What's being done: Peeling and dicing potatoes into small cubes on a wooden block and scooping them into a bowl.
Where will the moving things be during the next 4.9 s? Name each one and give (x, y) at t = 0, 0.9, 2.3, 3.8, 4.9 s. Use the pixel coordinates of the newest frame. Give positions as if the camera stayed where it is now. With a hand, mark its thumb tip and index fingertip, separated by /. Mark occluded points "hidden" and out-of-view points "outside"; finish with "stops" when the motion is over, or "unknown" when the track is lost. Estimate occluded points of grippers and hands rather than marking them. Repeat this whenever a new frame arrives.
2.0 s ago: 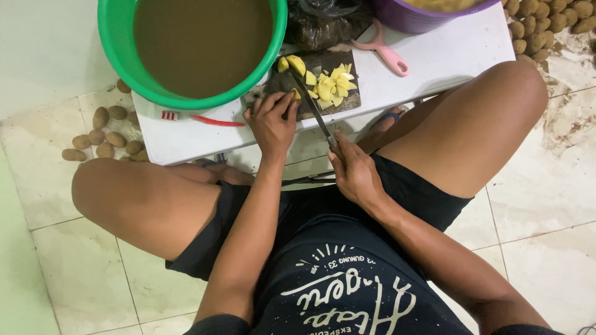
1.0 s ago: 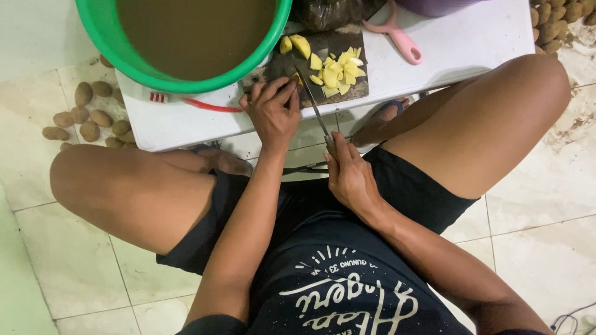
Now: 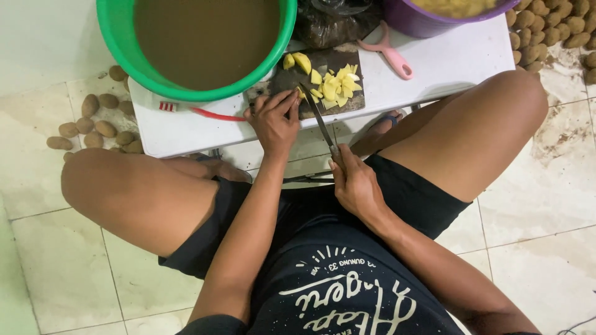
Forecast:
right hand: (331, 162)/(338, 141) (318, 158)/(328, 137) (323, 158)/(330, 137) (328, 166)/(335, 142) (328, 163)/(335, 141)

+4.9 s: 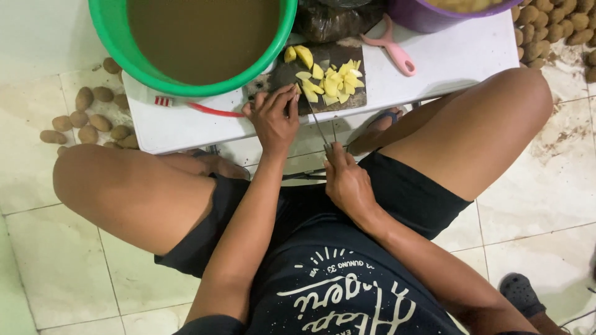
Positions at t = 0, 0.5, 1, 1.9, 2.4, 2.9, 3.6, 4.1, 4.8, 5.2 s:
kitchen knife: (317, 123) (318, 125) (313, 115) (314, 121) (312, 119) (312, 119) (320, 117) (327, 114) (334, 104) (323, 120)
left hand: (293, 93)/(295, 90) (293, 97)/(296, 93) (294, 96)/(296, 95) (294, 98)/(295, 95) (293, 96)/(295, 93) (292, 95)/(296, 94) (294, 93)/(294, 87) (290, 93)/(294, 87) (318, 110)/(324, 100) (298, 96)/(296, 90)
right hand: (327, 162)/(334, 140) (328, 163)/(334, 140) (323, 155)/(331, 133) (325, 158)/(331, 136) (319, 154)/(328, 134) (321, 151)/(329, 131) (331, 148)/(334, 125) (340, 151)/(344, 126) (345, 140)/(353, 118) (336, 157)/(343, 134)

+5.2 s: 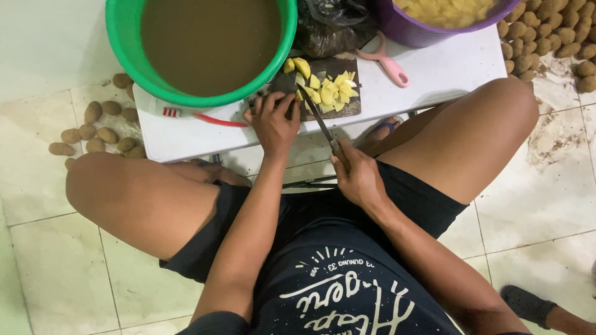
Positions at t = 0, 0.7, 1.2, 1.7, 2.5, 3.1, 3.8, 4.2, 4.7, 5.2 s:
kitchen knife: (321, 124) (315, 121) (313, 125) (311, 120) (316, 128) (316, 129) (314, 127) (315, 130) (347, 121) (339, 130)
left hand: (296, 102)/(295, 97) (291, 100)/(290, 98) (290, 102)/(291, 102) (290, 100)/(292, 99) (290, 101)/(292, 99) (289, 99)/(292, 98) (290, 103)/(291, 100) (290, 102)/(291, 99) (303, 97)/(300, 78) (296, 76)/(298, 72)
right hand: (334, 159)/(340, 137) (325, 158)/(331, 136) (325, 159)/(326, 138) (323, 154)/(326, 132) (328, 164)/(331, 142) (329, 165)/(333, 146) (325, 161)/(329, 141) (326, 165)/(330, 145) (363, 158)/(364, 135) (358, 169)/(358, 145)

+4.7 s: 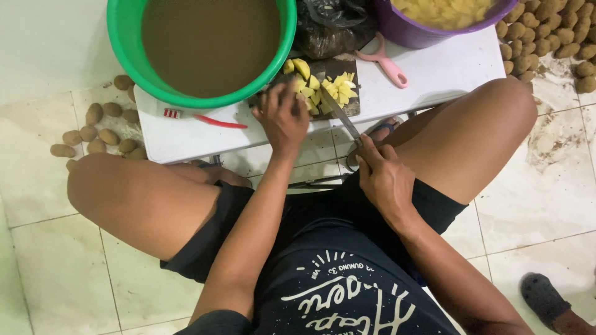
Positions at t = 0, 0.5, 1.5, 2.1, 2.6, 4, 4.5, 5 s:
kitchen knife: (346, 121) (337, 130) (311, 123) (305, 120) (314, 128) (312, 129) (308, 128) (302, 120)
short peeled potato chunk: (289, 67) (293, 68) (289, 99) stops
left hand: (301, 98)/(298, 79) (294, 76)/(296, 73) (286, 102)/(289, 99) stops
right hand: (361, 158)/(362, 135) (357, 169)/(356, 145) (324, 156)/(329, 136) (314, 155)/(322, 136) (322, 164)/(331, 144) (321, 165)/(330, 143) (317, 165)/(325, 143) (310, 157)/(319, 136)

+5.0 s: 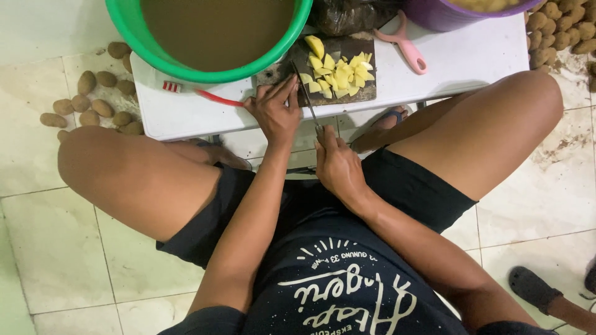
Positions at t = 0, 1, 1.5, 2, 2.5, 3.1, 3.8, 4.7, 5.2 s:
kitchen knife: (310, 106) (317, 116) (310, 109) (324, 129) (319, 125) (318, 125) (317, 122) (323, 127) (316, 121)
right hand: (317, 145)/(327, 124) (326, 157)/(333, 133) (319, 148)/(328, 126) (332, 167)/(339, 145) (326, 160)/(335, 139) (328, 163)/(336, 142) (327, 160)/(334, 137) (330, 161)/(338, 139) (325, 160)/(333, 136)

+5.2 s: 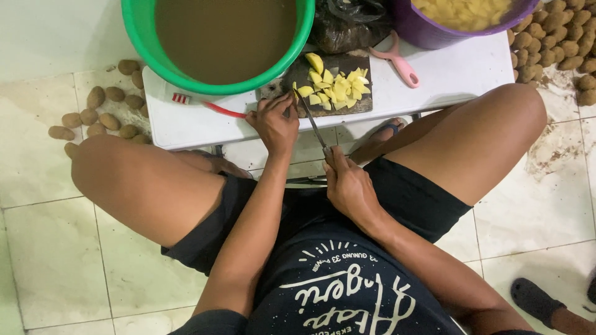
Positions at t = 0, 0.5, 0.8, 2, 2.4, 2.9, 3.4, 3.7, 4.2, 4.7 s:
kitchen knife: (316, 129) (314, 128) (327, 136) (333, 129) (319, 131) (324, 129) (324, 128) (320, 129) (315, 128) (323, 134)
right hand: (325, 166)/(332, 144) (325, 166)/(332, 146) (334, 171)/(342, 151) (343, 164)/(349, 140) (330, 167)/(336, 144) (333, 167)/(339, 141) (332, 167)/(338, 142) (331, 168)/(335, 143) (321, 162)/(323, 141) (333, 172)/(338, 147)

